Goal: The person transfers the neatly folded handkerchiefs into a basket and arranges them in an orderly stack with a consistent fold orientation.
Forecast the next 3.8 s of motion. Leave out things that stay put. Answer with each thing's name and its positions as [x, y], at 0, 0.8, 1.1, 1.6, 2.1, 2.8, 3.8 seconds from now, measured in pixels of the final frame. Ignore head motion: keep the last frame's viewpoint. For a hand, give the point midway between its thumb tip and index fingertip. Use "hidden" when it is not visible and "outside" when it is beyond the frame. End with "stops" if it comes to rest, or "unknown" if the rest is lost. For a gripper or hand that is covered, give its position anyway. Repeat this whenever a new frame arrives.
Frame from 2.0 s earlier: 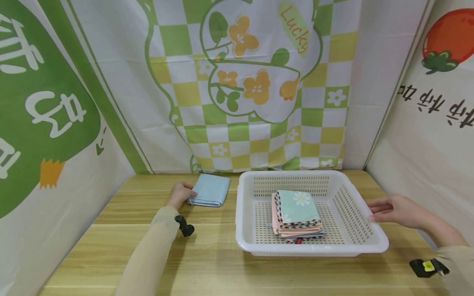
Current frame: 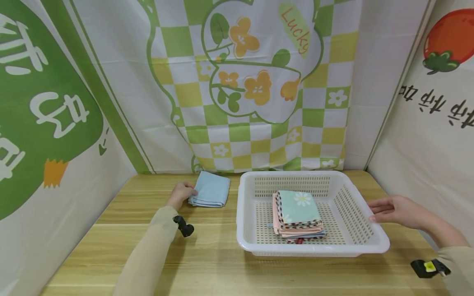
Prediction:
left hand: [191, 190] [193, 187] [194, 186] [197, 185] [197, 185] [197, 183] [197, 178]

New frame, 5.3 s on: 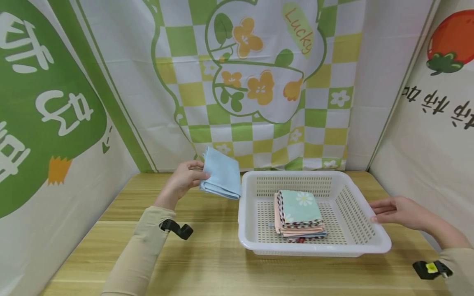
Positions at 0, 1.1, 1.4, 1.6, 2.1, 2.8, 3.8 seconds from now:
folded light blue handkerchief: [221, 173] [239, 172] [243, 173] [246, 174] [252, 176] [262, 177] [274, 182]
left hand: [204, 172] [219, 170] [223, 170] [226, 171] [233, 173] [243, 173] [255, 175]

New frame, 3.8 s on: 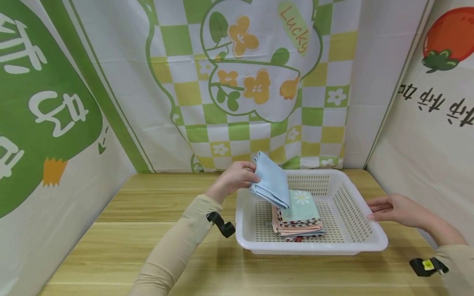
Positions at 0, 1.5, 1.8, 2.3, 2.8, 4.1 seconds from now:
folded light blue handkerchief: [271, 181] [291, 190] [297, 191] [302, 190] [304, 195] [301, 203]
left hand: [252, 174] [272, 182] [276, 183] [281, 183] [286, 187] [276, 197]

